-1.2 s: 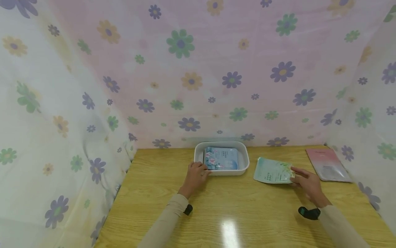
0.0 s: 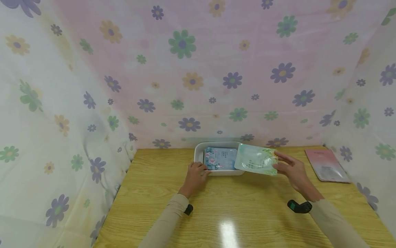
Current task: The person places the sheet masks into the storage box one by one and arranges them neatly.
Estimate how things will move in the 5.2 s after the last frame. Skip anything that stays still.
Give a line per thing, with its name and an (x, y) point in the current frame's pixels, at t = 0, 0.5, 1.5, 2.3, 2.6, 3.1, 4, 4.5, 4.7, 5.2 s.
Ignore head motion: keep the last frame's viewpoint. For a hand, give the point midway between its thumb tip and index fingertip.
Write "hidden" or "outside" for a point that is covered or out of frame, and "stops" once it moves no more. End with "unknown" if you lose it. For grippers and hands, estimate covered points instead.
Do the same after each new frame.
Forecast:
green sheet mask packet: (256, 160) (244, 156) (225, 153) (219, 160) stops
right hand: (279, 158) (267, 152) (244, 149) (235, 156) (235, 158) (238, 159) (247, 157) (266, 157) (274, 157) (294, 157)

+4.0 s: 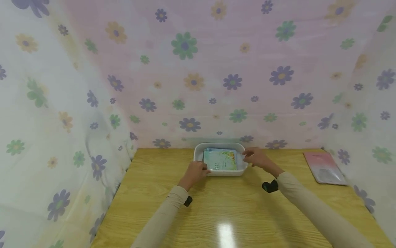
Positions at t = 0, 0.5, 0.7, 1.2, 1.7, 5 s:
right hand: (246, 157) (265, 158) (272, 158) (292, 158) (310, 159) unknown

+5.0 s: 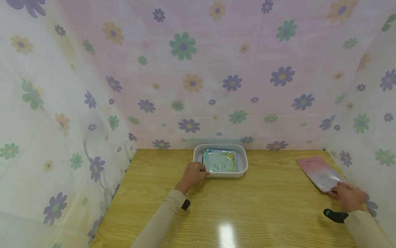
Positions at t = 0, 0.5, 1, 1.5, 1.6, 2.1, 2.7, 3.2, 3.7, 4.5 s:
pink and silver sheet mask packet: hidden hidden (316, 175) (291, 169) (287, 168) (273, 165) (256, 162) (244, 158) (233, 156) hidden

